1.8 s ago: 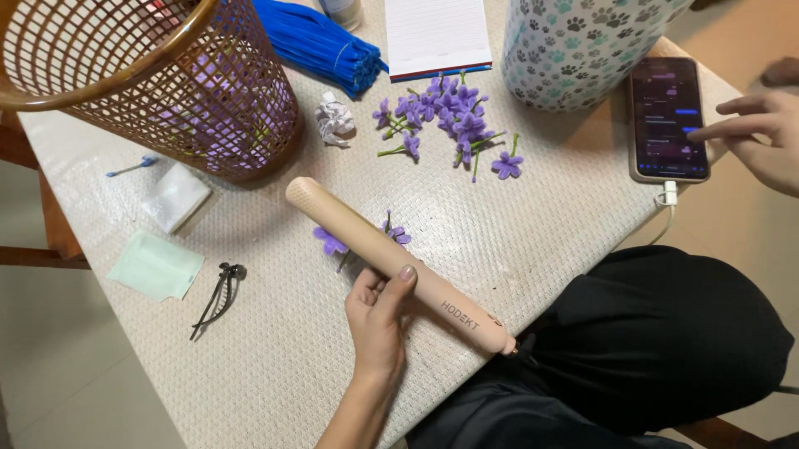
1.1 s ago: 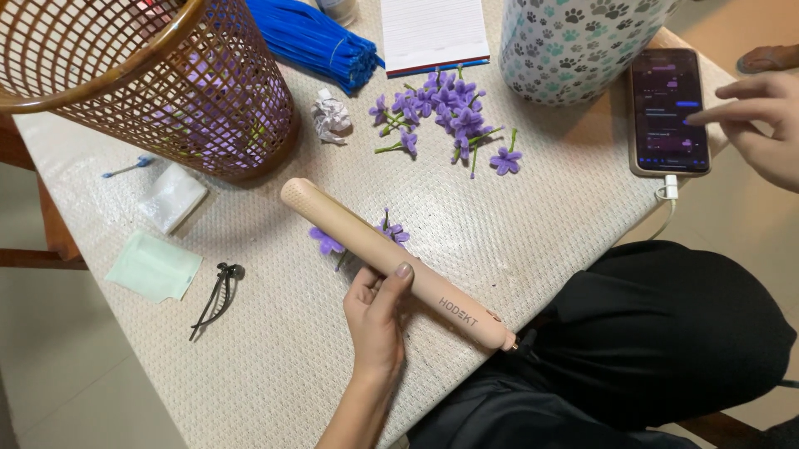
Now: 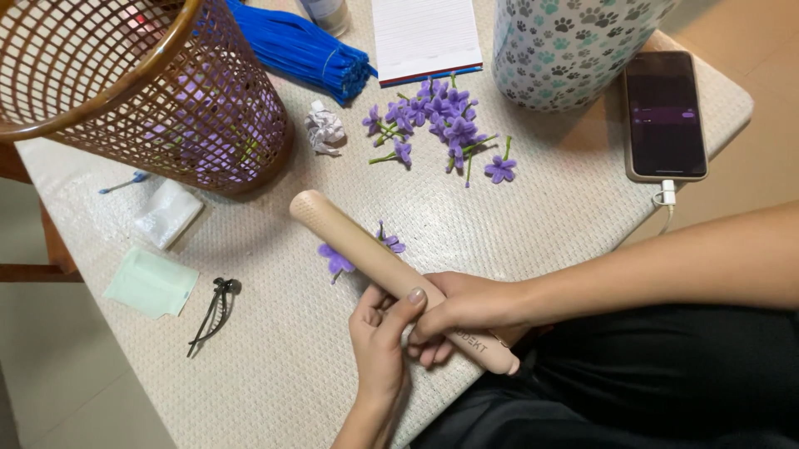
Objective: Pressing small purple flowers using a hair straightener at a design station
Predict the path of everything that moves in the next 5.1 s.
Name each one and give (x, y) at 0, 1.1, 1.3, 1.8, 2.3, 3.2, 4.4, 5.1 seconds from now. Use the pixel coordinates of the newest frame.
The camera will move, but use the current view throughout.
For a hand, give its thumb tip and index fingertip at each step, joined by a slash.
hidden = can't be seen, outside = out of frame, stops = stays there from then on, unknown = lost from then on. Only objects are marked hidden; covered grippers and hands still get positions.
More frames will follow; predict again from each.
pink hair straightener: (402, 282) (395, 291) (401, 290) (415, 269) (422, 280) (427, 274) (421, 281) (386, 281)
small purple flower: (337, 258) (328, 278) (340, 278) (350, 250) (355, 268) (374, 262) (360, 260) (329, 275)
left hand: (416, 294)/(410, 286) (414, 301)/(396, 282) (424, 304)/(407, 292) (334, 275)/(308, 251) (346, 269)/(337, 255) (362, 268)/(358, 262) (419, 294)/(395, 281) (400, 281)/(388, 269)
right hand: (412, 337)/(393, 318) (407, 348)/(393, 311) (410, 345)/(390, 313) (426, 328)/(412, 315) (439, 344)/(426, 332) (433, 334)/(416, 332) (419, 330)/(412, 327) (406, 348)/(400, 334)

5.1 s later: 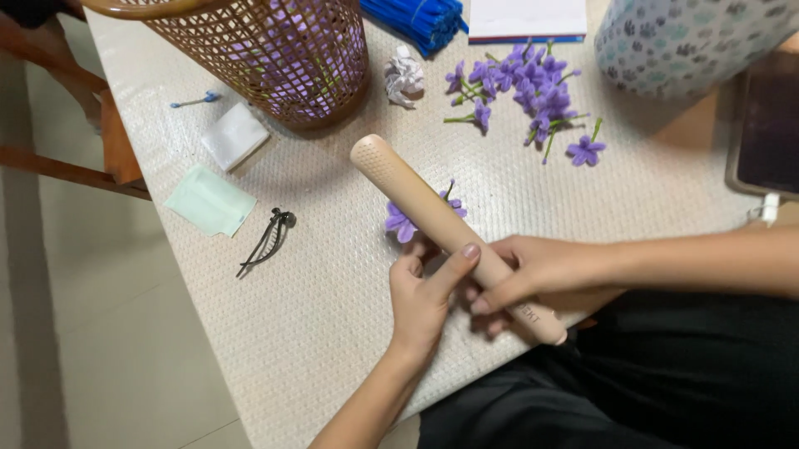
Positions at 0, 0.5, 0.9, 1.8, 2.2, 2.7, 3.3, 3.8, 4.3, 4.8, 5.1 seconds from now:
pink hair straightener: (458, 239) (460, 241) (467, 238) (484, 236) (487, 234) (490, 232) (488, 233) (458, 246) stops
small purple flower: (402, 222) (391, 211) (409, 210) (423, 214) (436, 216) (437, 211) (438, 208) (409, 233) (406, 222) (401, 227) (403, 228)
left hand: (479, 240)/(461, 228) (471, 248)/(459, 244) (484, 253)/(471, 245) (416, 221)/(412, 213) (428, 223)/(429, 216) (429, 223)/(429, 218) (490, 264)/(474, 240) (474, 253)/(450, 243) (483, 255)/(462, 251) (475, 255)/(460, 253) (476, 254)/(460, 250)
right hand: (468, 309)/(458, 296) (468, 302)/(473, 305) (456, 299)/(452, 300) (485, 303)/(464, 294) (481, 297)/(466, 295) (486, 293)/(469, 293) (476, 288)/(469, 284) (462, 317)/(448, 299) (467, 307)/(467, 302) (793, 130)/(785, 106) outside

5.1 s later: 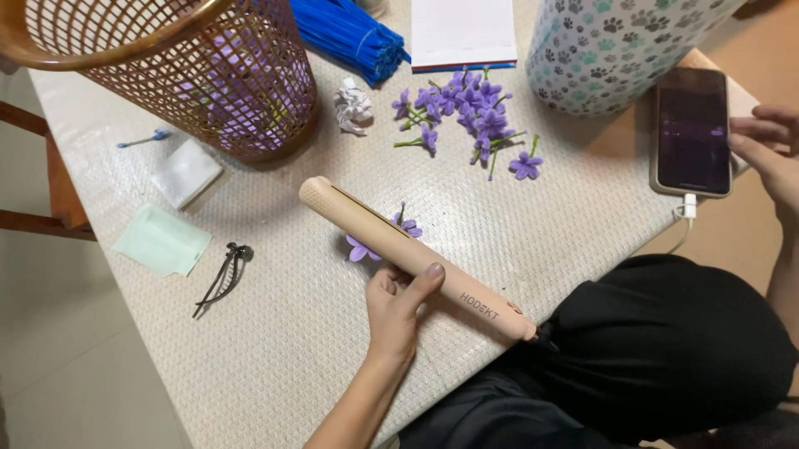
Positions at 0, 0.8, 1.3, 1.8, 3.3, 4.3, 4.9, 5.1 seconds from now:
right hand: (732, 137)/(757, 110) (711, 175)/(753, 77) (721, 153)/(759, 81) (722, 122)/(761, 78) (730, 118)/(759, 82) (714, 146)/(761, 75) (711, 158)/(756, 76) (712, 145)/(757, 73)

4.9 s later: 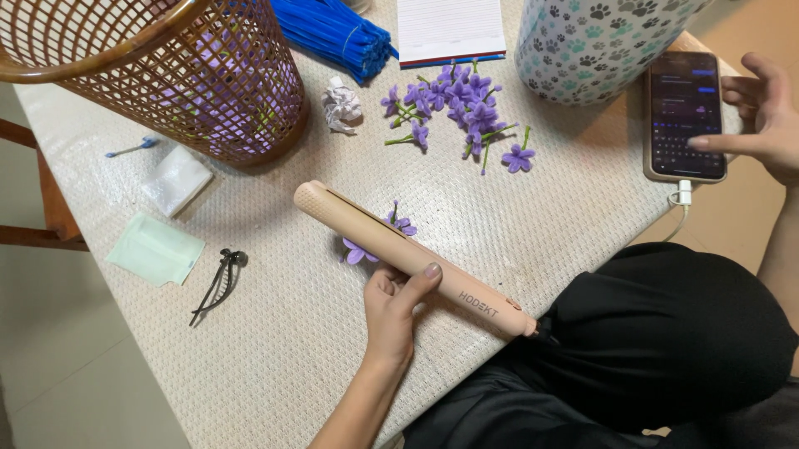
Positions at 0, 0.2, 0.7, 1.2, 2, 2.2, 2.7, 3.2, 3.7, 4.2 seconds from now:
right hand: (702, 145)/(744, 60) (702, 132)/(745, 58) (695, 137)/(742, 60) (705, 144)/(746, 60) (668, 141)/(749, 55) (703, 154)/(745, 58) (719, 143)/(754, 58) (692, 138)/(750, 58) (710, 120)/(755, 59) (719, 124)/(758, 62)

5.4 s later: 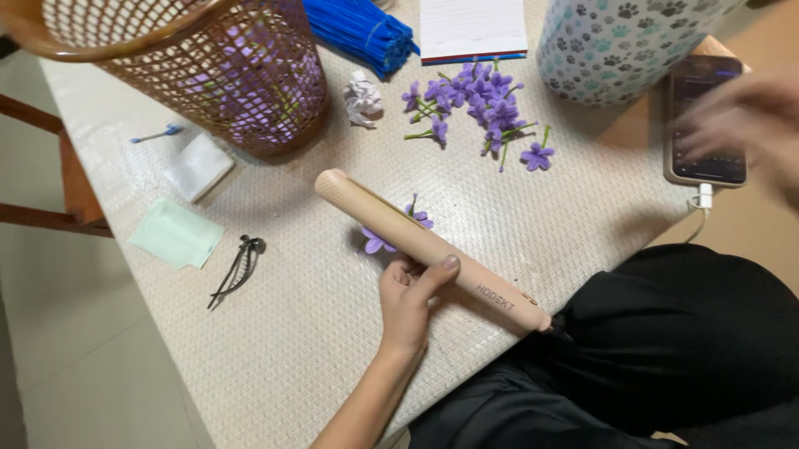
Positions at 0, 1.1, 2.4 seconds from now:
pink hair straightener: (432, 251) (464, 242) (472, 244)
small purple flower: (378, 241) (409, 232) (415, 239)
left hand: (455, 257)/(434, 254) (400, 248)/(404, 235) (396, 243)/(398, 240)
right hand: (751, 152)/(732, 130) (464, 255)/(454, 269) (477, 264)/(451, 279)

